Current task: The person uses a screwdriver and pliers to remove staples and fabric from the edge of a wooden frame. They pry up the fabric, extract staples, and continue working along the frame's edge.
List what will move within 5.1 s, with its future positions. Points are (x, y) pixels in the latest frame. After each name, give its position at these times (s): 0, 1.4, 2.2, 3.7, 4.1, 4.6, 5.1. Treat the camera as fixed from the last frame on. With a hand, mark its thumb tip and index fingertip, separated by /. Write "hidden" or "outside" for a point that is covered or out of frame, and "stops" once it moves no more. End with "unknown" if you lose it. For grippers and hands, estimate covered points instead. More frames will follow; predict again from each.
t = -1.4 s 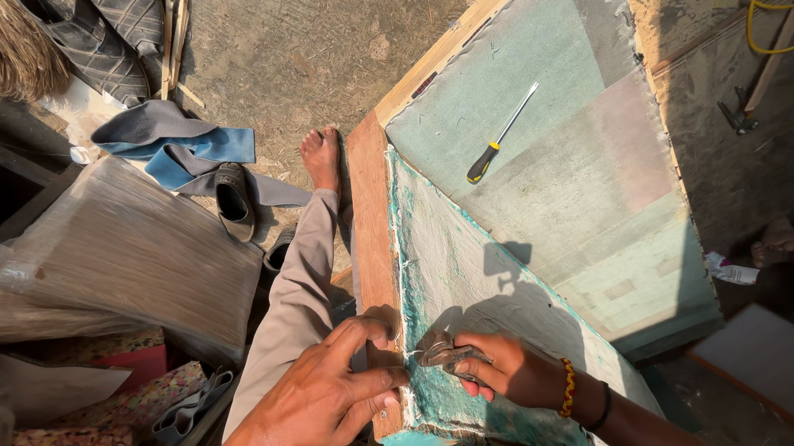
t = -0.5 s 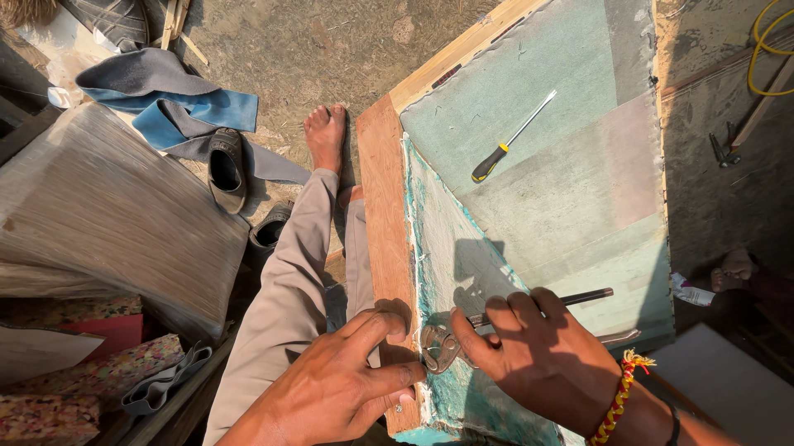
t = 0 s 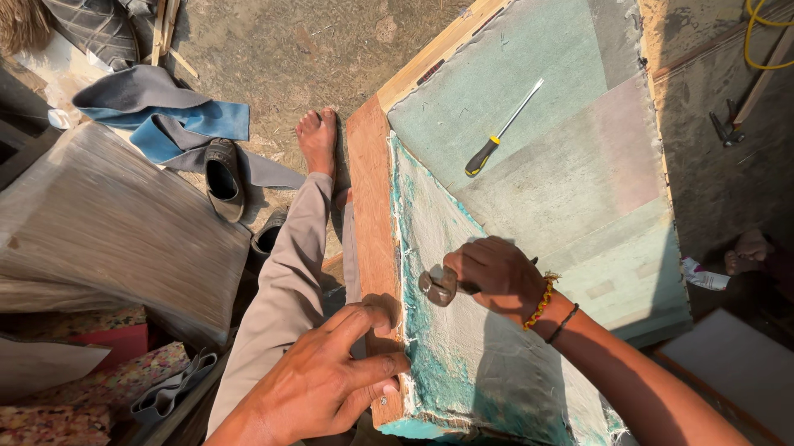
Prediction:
metal pincer pliers: (447, 285) (468, 394) (469, 326) (467, 290) (477, 278) (488, 268) (467, 184)
white fabric with teal stains: (478, 322) (478, 322) (478, 322) (548, 326) (545, 326) (559, 325) (537, 329)
left hand: (392, 391)/(399, 376) (414, 434)/(410, 380) (412, 434)/(415, 402) (385, 314)/(385, 300) (420, 384)/(408, 334) (410, 350)/(424, 322) (399, 424)/(393, 390)
right hand: (462, 282)/(447, 266) (489, 383)/(472, 350) (484, 337)/(474, 312) (478, 309)/(480, 273) (483, 298)/(483, 284) (492, 289)/(488, 273) (459, 200)/(467, 193)

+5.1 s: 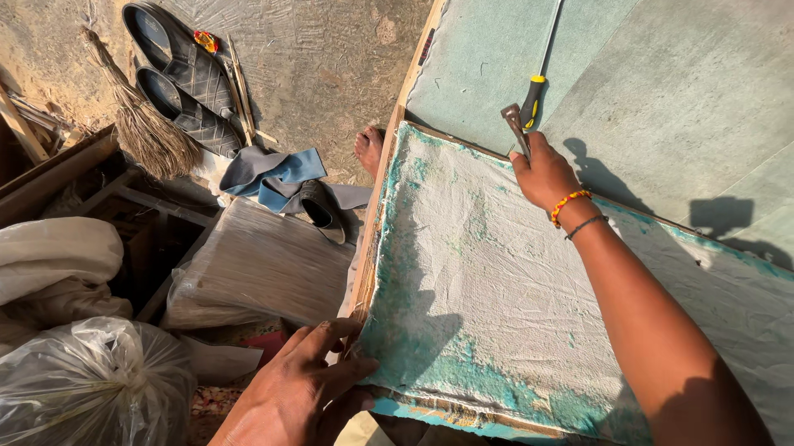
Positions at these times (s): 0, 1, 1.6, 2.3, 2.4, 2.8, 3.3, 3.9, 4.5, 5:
metal pincer pliers: (519, 131) (526, 137) (524, 144) (517, 153) (518, 153) (526, 142) (485, 127) (473, 112) (482, 63) (497, 36)
white fabric with teal stains: (558, 291) (566, 279) (573, 285) (586, 293) (579, 287) (556, 265) (577, 255) (583, 251) (560, 234) (554, 231)
left hand: (379, 395)/(379, 364) (474, 335)/(494, 338) (449, 338)/(462, 327) (434, 340)/(454, 320) (439, 327)/(436, 302) (404, 204)/(370, 204) (438, 201)/(429, 210) (420, 195)/(410, 203) (407, 185)/(391, 172) (406, 190)/(399, 176)
right hand: (512, 153)/(526, 141) (525, 158)/(538, 154) (522, 168)/(535, 162) (512, 179)/(522, 175) (514, 180)/(523, 177) (519, 175)/(527, 173) (488, 160)/(496, 156) (473, 144)/(482, 144) (474, 109)/(502, 77) (551, 85)/(583, 75)

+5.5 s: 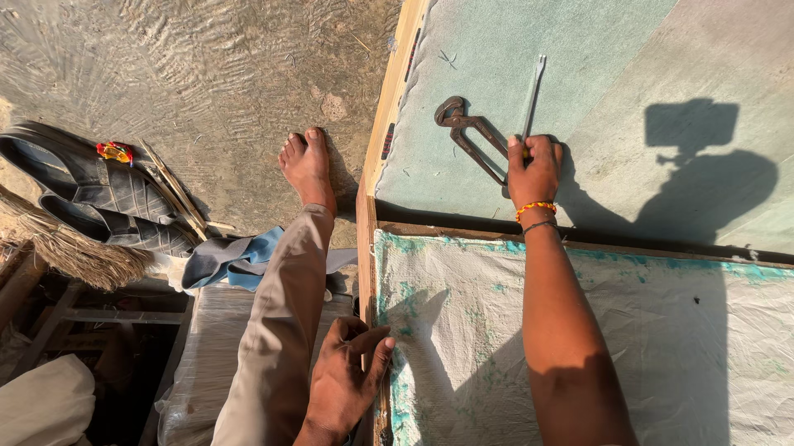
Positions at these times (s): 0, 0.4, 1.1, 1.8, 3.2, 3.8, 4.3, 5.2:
screwdriver with black and yellow handle: (526, 134) (646, 163) (448, 393) (428, 393) (412, 408) (494, 361) (419, 166) (425, 156)
left hand: (391, 339)/(387, 330) (385, 338)/(368, 314) (395, 333)/(358, 308) (403, 328)/(349, 311) (395, 315)/(348, 308) (369, 322)/(358, 306) (361, 313)/(354, 316) (356, 312)/(343, 312)
right hand: (513, 141)/(528, 148) (634, 163)/(633, 166) (484, 433)/(475, 382) (470, 431)/(452, 378) (435, 436)/(430, 405) (509, 395)/(510, 359) (445, 179)/(439, 160) (380, 307)/(368, 300)

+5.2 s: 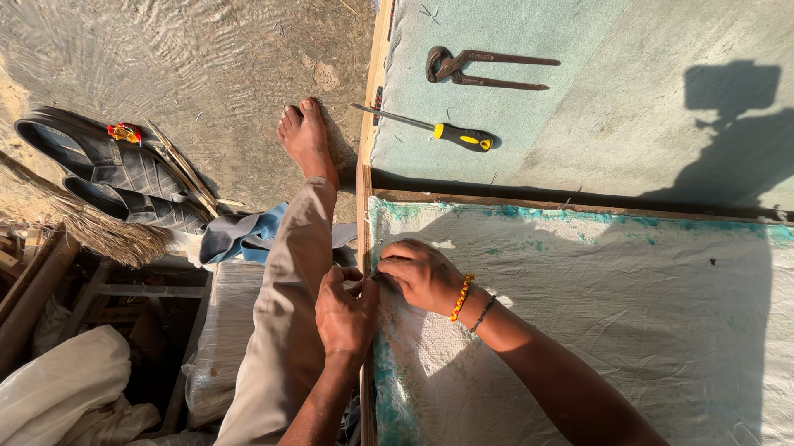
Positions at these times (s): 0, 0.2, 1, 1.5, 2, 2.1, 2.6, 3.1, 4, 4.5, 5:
metal pincer pliers: (479, 68) (479, 68) (479, 68) (479, 68) (479, 68) (479, 68) (476, 55) (478, 93) (397, 257) (401, 253) (460, 123)
left hand: (369, 280)/(358, 280) (371, 280)/(360, 277) (363, 279)/(363, 269) (362, 276)/(364, 268) (368, 270)/(365, 268) (366, 270)/(362, 268) (367, 277)/(365, 265) (376, 276)/(380, 260) (387, 286)/(385, 256) (387, 284)/(381, 248) (386, 278)/(380, 249)
right hand: (393, 274)/(380, 267) (389, 266)/(375, 263) (392, 263)/(376, 263) (391, 265)/(380, 267) (390, 265)/(382, 257) (386, 263)/(381, 257) (480, 86)/(499, 40) (513, 128)/(517, 105) (441, 248)/(417, 220) (440, 231)/(434, 218) (496, 145)/(494, 114)

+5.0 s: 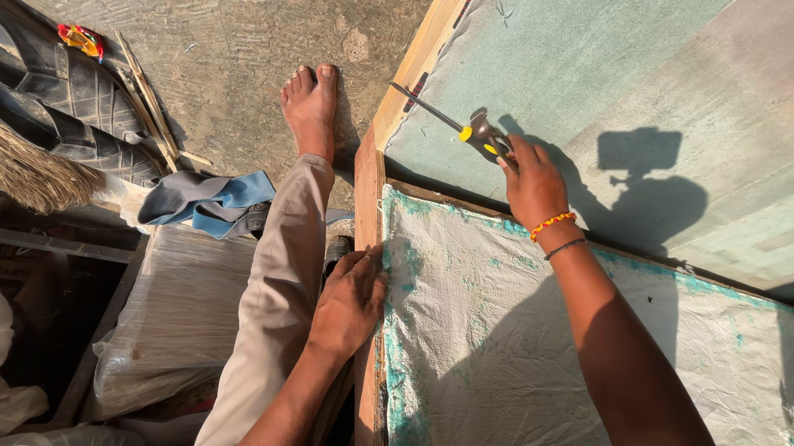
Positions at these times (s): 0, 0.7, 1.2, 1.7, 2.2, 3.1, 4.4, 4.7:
metal pincer pliers: (494, 139) (590, 103) stops
white fabric with teal stains: (552, 328) (552, 328) (556, 322) (588, 333) (572, 335) (582, 346) (631, 379) (626, 377)
left hand: (386, 275)/(380, 245) (393, 304)/(364, 293) (321, 67)/(298, 69) (323, 67)/(301, 66) (312, 63)/(289, 65) (305, 69)/(300, 83) (339, 72)/(316, 70) outside/(460, 409)
right hand: (506, 168)/(513, 139) (512, 133)/(516, 93) (417, 250)/(394, 244) (484, 249)/(472, 242) (436, 251)/(406, 245) (414, 237)/(387, 215) (432, 225)/(441, 205) (435, 226)/(440, 209)

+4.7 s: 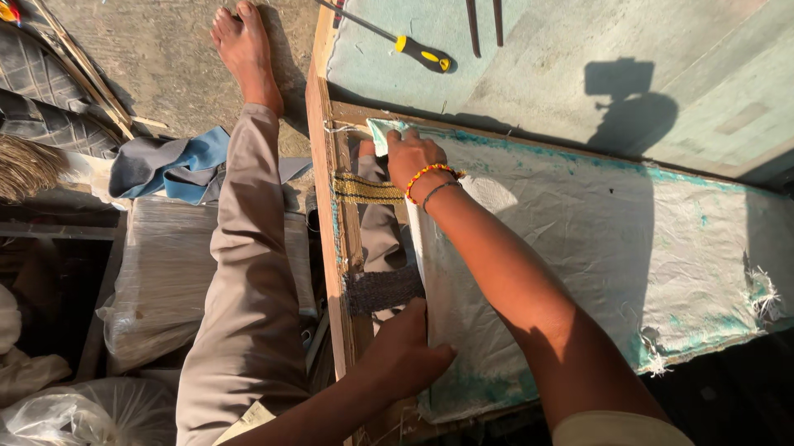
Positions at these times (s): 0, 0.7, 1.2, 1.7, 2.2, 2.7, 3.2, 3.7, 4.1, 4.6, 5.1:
screwdriver with black and yellow handle: (391, 38) (391, 38) (422, 28) (390, 42) (452, 213) (441, 216) (442, 226) (452, 247) (460, 220) (441, 218) (440, 210)
white fabric with teal stains: (583, 260) (582, 273) (553, 229) stops
left hand: (449, 352)/(434, 319) (463, 367)/(429, 321) (373, 308)/(356, 270) (327, 269)/(306, 262) (322, 199)/(287, 181) (405, 183)/(412, 190) (326, 132)/(343, 146) (347, 199)/(359, 192) (320, 187)/(301, 185) (377, 200)/(357, 204) (385, 196)/(338, 203)
right hand: (396, 158)/(399, 141) (437, 140)/(441, 133) (439, 39)/(441, 36) (406, 64)/(410, 44) (464, 231)/(464, 206) (449, 243)/(455, 211) (469, 245)/(442, 241) (480, 267)/(457, 257) (473, 244)/(459, 202) (459, 238)/(437, 207) (464, 235)/(442, 204)

